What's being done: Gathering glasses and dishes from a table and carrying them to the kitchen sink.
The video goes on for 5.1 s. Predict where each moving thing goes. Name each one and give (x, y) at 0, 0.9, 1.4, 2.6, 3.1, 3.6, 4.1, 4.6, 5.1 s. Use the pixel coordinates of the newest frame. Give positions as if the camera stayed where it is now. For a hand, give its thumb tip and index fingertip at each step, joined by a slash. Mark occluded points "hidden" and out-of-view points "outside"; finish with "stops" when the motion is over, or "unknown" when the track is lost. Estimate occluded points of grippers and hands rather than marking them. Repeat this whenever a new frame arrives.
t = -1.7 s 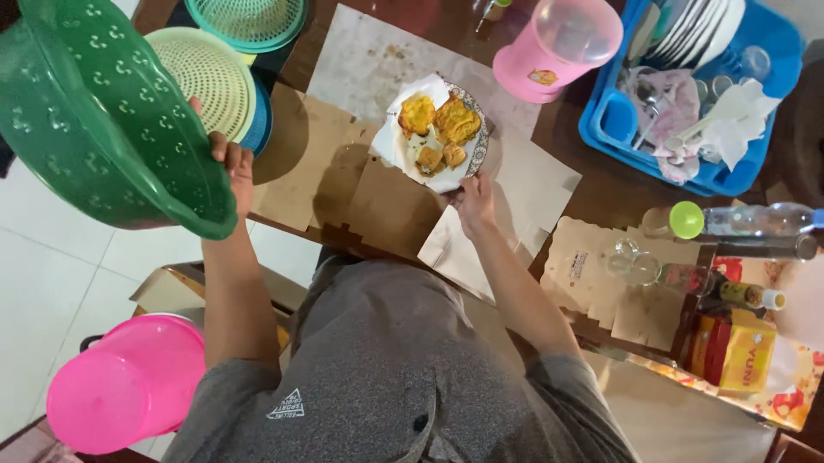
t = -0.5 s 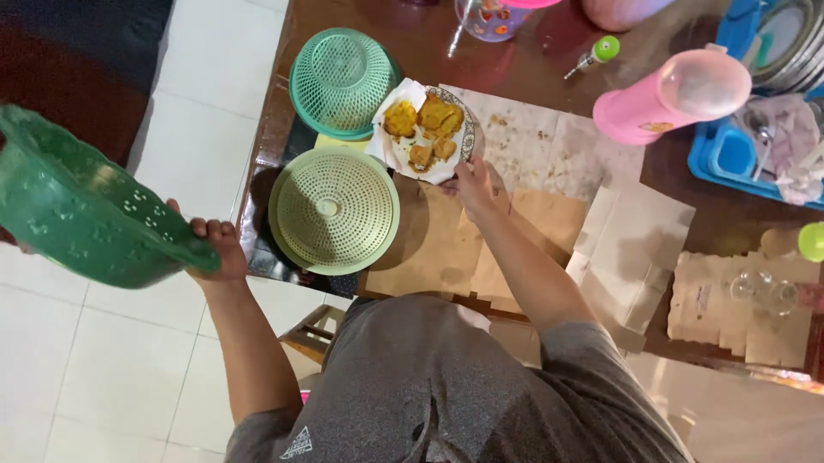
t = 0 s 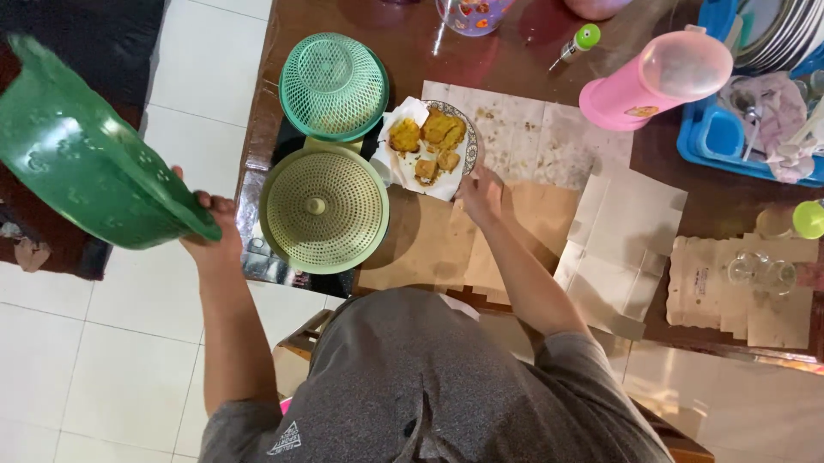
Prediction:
green plastic basin: (97, 154) (430, 154) stops
white tissue wad: hidden hidden hidden outside outside outside outside outside (815, 341)
left hand: (174, 194)/(177, 170) (333, 136)/(335, 115) (296, 186)/(299, 175) (754, 444)/(758, 439) outside outside outside outside outside
right hand: (465, 178)/(468, 167) (476, 183)/(474, 183) (461, 203)/(477, 188) outside outside outside outside outside outside

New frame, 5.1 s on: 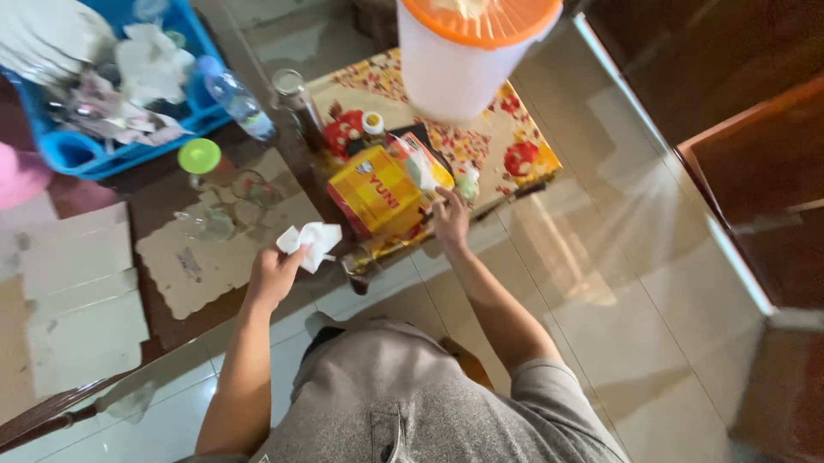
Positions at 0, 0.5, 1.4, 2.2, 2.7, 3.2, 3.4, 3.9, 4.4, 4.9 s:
white tissue wad: (310, 242) (257, 274) (286, 279) (6, 339) (39, 248) (7, 192) outside outside outside outside
left hand: (305, 248)/(304, 246) (253, 276)/(254, 268) (266, 307)/(272, 294) outside outside outside outside outside outside outside
right hand: (437, 201)/(438, 189) (421, 178)/(435, 156) (262, 338)/(243, 323) outside outside outside outside outside outside outside

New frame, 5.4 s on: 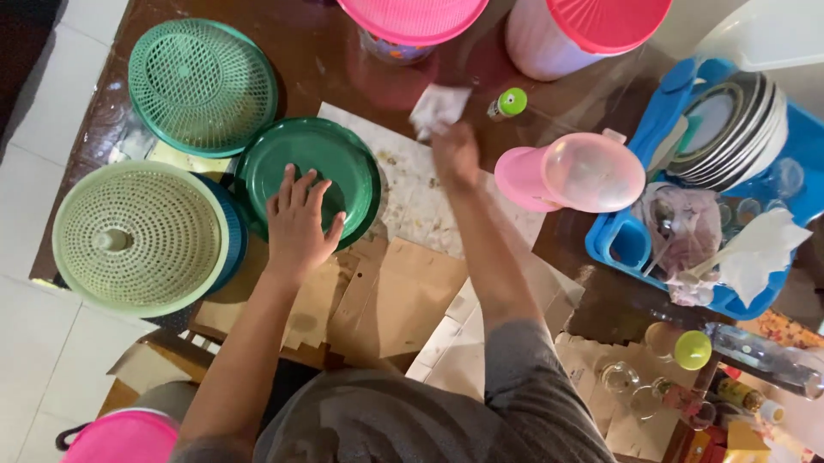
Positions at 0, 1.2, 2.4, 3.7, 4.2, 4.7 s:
white tissue wad: (439, 109) (381, 231) (363, 275) (468, 358) (554, 346) (565, 368)
flattened white cardboard box: (496, 322) (496, 322) (496, 322) (496, 322) (485, 327) (454, 300)
left hand: (338, 216)/(326, 184) (295, 311)/(287, 294) (277, 390)/(278, 366) (428, 436)/(437, 396) (451, 424)/(471, 392) (418, 404)/(417, 387)
right hand: (458, 129)/(452, 125) (376, 276)/(363, 265) (349, 327)/(342, 316) (463, 400)/(468, 394) (538, 400)/(557, 379) (573, 428)/(583, 416)

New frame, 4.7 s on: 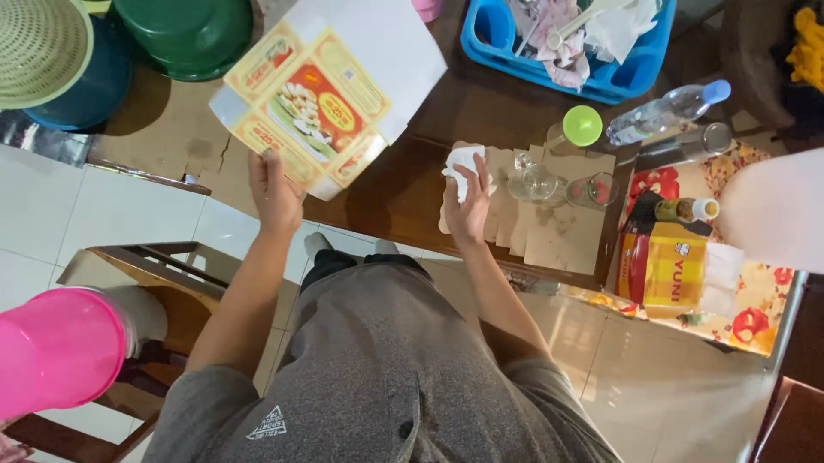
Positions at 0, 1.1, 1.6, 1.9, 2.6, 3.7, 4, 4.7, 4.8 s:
green plastic basin: (183, 28) (183, 28) (183, 28) (181, 6) outside (185, 2) outside (188, 10) (188, 10)
flattened white cardboard box: (328, 90) (425, 149) (397, 79) (339, 120) (333, 59) (334, 69) (325, 59) (324, 46) (324, 46)
brown cardboard sheet: (245, 174) (245, 174) (245, 174) (245, 174) (245, 174) (245, 174) (245, 174) (275, 136) (276, 138)
left hand: (281, 153)/(284, 147) (326, 219)/(328, 190) (268, 181)/(257, 142) (207, 88)/(204, 79) outside (149, 44)/(161, 37) (130, 27)/(142, 22) (150, 57)/(152, 52) (168, 74)/(144, 48)
right hand: (450, 179)/(457, 164) (396, 195)/(399, 182) (366, 146)/(381, 133) (354, 145)/(384, 134) (359, 48)/(388, 6) (279, 89)/(298, 53) (268, 77)/(283, 43) (254, 111)/(260, 79) (259, 138)/(267, 110)

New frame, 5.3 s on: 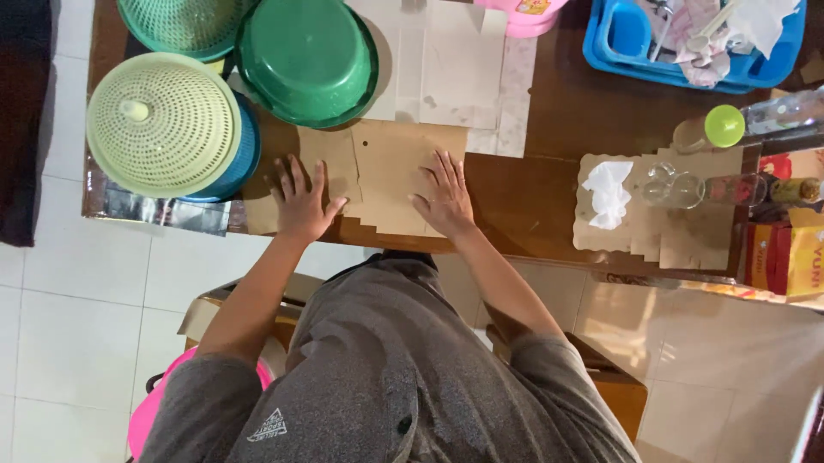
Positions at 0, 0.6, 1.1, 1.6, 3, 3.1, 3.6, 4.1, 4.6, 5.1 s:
white tissue wad: (606, 193) (606, 193) (613, 185) (503, 143) (591, 72) (574, 65) (527, 202) (566, 145) (505, 224) (604, 185)
left hand: (342, 196)/(316, 157) (335, 205)/(316, 162) (406, 246)/(413, 209) (416, 236)/(408, 212) (478, 233)/(465, 209) (478, 237)/(466, 213) (478, 218)/(463, 205) (465, 247)/(471, 210) (466, 254)/(467, 214) (471, 254)/(470, 213)
right hand: (411, 197)/(421, 166) (442, 209)/(460, 175) (569, 199)/(597, 174) (503, 160)/(498, 152) (606, 85)/(600, 70) (585, 85)/(581, 76) (543, 215)/(533, 209) (580, 160)/(574, 154) (522, 237)/(513, 232) (613, 210)/(609, 196)

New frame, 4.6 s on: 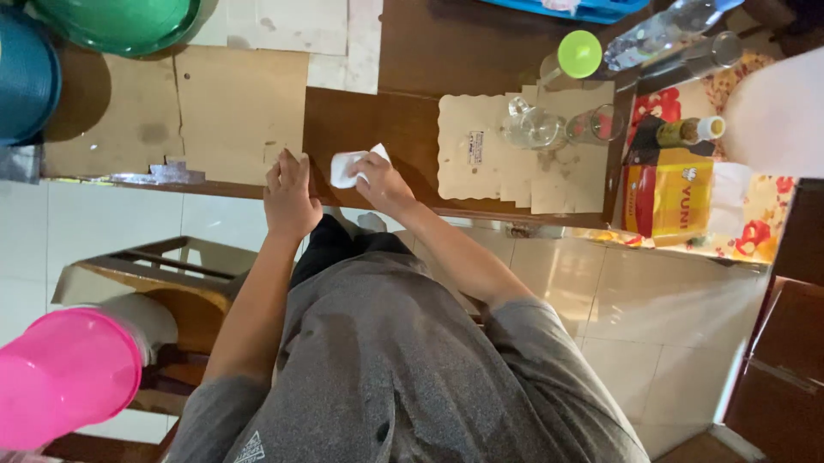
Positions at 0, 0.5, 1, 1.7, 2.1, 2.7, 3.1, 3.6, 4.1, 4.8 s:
white tissue wad: (355, 166) (473, 127) (482, 159) (459, 127) (411, 164) (327, 8) outside outside (386, 101) (412, 125)
left hand: (310, 198)/(304, 153) (316, 198)/(307, 151) (432, 215)/(453, 186) (432, 214)/(440, 181) (355, 190)/(356, 176) (308, 84)/(305, 37) (294, 83)/(295, 33) (281, 74)/(287, 24) outside (371, 131)/(366, 106)
right hand: (363, 177)/(353, 171) (466, 149)/(461, 134) (472, 174)/(474, 168) (459, 146)/(455, 139) (416, 169)/(414, 164) (349, 36)/outside outside outside (406, 121)/(422, 95) (413, 148)/(401, 137)

